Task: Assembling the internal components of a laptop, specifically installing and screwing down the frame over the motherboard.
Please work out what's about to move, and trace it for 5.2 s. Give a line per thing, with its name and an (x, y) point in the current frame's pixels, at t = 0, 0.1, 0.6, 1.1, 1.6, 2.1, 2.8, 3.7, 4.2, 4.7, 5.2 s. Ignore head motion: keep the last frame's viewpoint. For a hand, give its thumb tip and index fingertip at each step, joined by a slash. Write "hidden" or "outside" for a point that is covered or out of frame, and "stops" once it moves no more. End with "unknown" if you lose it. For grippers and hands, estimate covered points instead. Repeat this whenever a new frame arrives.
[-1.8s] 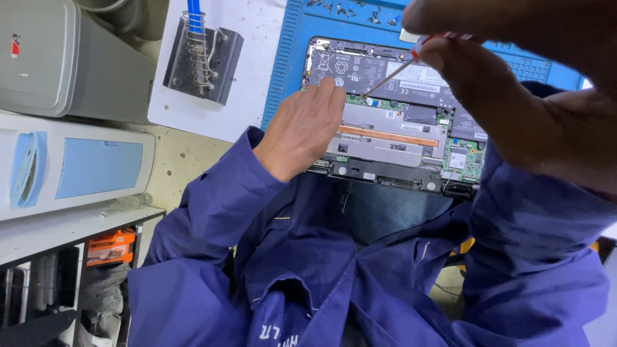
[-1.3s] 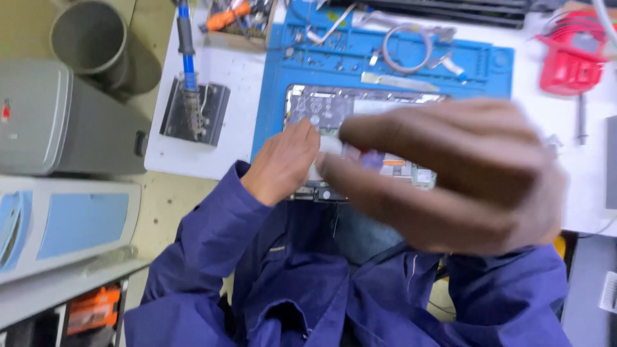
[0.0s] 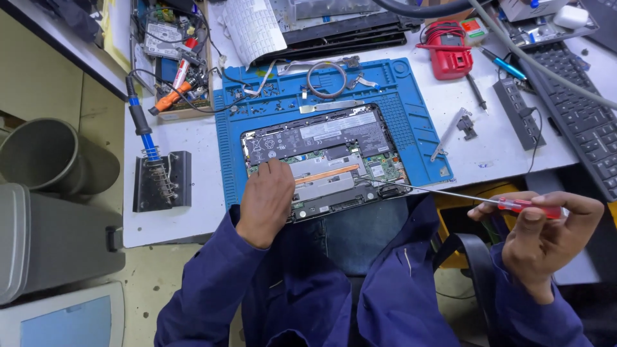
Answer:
red-handled screwdriver: (468, 197) (462, 197) (421, 194) (332, 145) (320, 151) (323, 153) (313, 154) (317, 139) (313, 140) (322, 147) (316, 138)
left hand: (271, 182)/(280, 183) (272, 182)/(280, 182) (335, 197)/(340, 176) (310, 178)/(315, 170) (307, 179)/(315, 174) (307, 182)/(318, 165) (317, 174)/(312, 163) (312, 170)/(319, 158) (310, 170)/(317, 160) (312, 173)/(318, 159) (319, 159)/(313, 157)
right hand: (526, 205)/(549, 199) (521, 203)/(541, 198) (454, 196)/(465, 188) (329, 139)/(330, 102) (318, 151)/(320, 107) (311, 160)/(319, 117) (314, 173)/(312, 146) (317, 137)/(313, 95) (313, 141)/(312, 99) (321, 139)/(328, 122) (333, 136)/(326, 90)

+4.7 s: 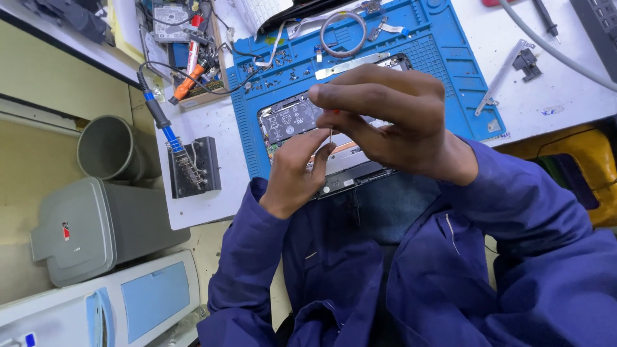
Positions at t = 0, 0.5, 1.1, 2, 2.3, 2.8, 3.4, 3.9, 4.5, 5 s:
red-handled screwdriver: (330, 120) (318, 111) (317, 116) (310, 129) (301, 134) (299, 131) (265, 139) (268, 132) (271, 142) (265, 132)
left hand: (330, 146)/(333, 130) (332, 131)/(324, 130) (331, 134)/(330, 130) (315, 154)/(316, 142) (307, 158)/(310, 146) (305, 155)/(307, 144) (281, 156)/(291, 162) (283, 154)/(290, 160) (283, 156)/(295, 160) (285, 153)/(292, 139)
right hand: (316, 115)/(317, 96) (327, 110)/(311, 57) (313, 129)/(303, 104) (306, 138)/(312, 134) (299, 142)/(302, 138) (297, 138)/(292, 132) (263, 140)/(257, 140) (265, 136)/(258, 139) (253, 146)/(251, 107) (255, 122)/(218, 101)

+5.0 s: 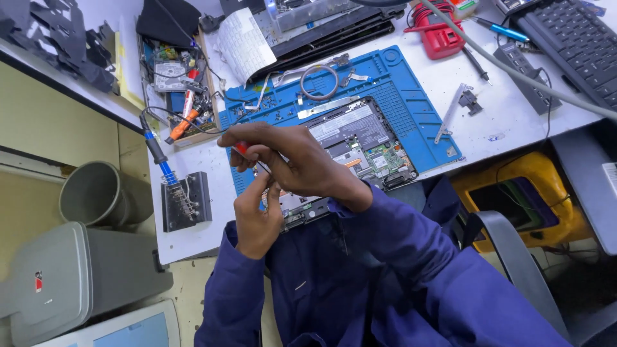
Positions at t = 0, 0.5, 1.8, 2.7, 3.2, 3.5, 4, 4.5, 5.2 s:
red-handled screwdriver: (257, 161) (272, 167) (336, 126) (367, 104) (362, 97) (362, 107) (363, 110) (370, 114) (394, 115)
left hand: (274, 182)/(281, 169) (284, 181)/(286, 178) (331, 172)/(333, 158) (357, 148)/(355, 148) (360, 130)/(363, 111) (360, 124)/(365, 120) (366, 129)/(368, 122) (370, 131)/(366, 128) (287, 185)/(286, 169)
right hand: (251, 148)/(222, 132) (262, 173)/(260, 168) (329, 136)/(335, 87) (361, 108)/(375, 63) (361, 76)/(356, 66) (372, 111)/(358, 70) (366, 104)/(364, 65) (356, 116)/(366, 95) (370, 129)/(371, 116)

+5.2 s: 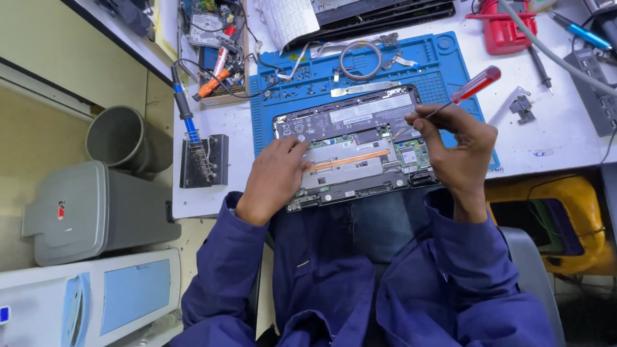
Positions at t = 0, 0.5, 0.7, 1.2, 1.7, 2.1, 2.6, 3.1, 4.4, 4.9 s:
red-handled screwdriver: (443, 106) (497, 134) (491, 132) (391, 132) (384, 133) (374, 138) (361, 144) (360, 141) (445, 151) (504, 195)
left hand: (309, 160)/(312, 143) (311, 151)/(304, 149) (312, 150)/(305, 148) (311, 150)/(306, 149) (311, 149)/(306, 149) (312, 153)/(312, 142) (331, 165)/(329, 122) (379, 138)/(365, 126) (337, 161)/(330, 127) (322, 190)/(320, 152)
right hand: (412, 116)/(417, 103) (439, 132)/(448, 133) (435, 133)/(443, 130) (362, 145)/(369, 136) (360, 146)/(363, 142) (357, 147)/(349, 150) (367, 155)/(357, 143) (360, 160)/(354, 151) (398, 149)/(399, 148) (448, 180)/(454, 180)

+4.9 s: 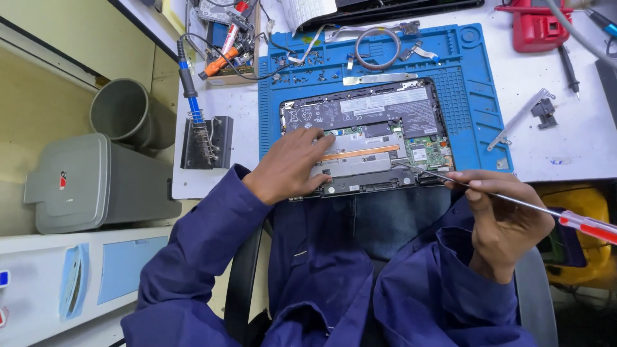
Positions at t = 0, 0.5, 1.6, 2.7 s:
red-handled screwdriver: (525, 204) (548, 218) (570, 204) outside
right hand: (465, 184)/(472, 184) (484, 194)/(491, 192) (521, 186)/(530, 184) outside

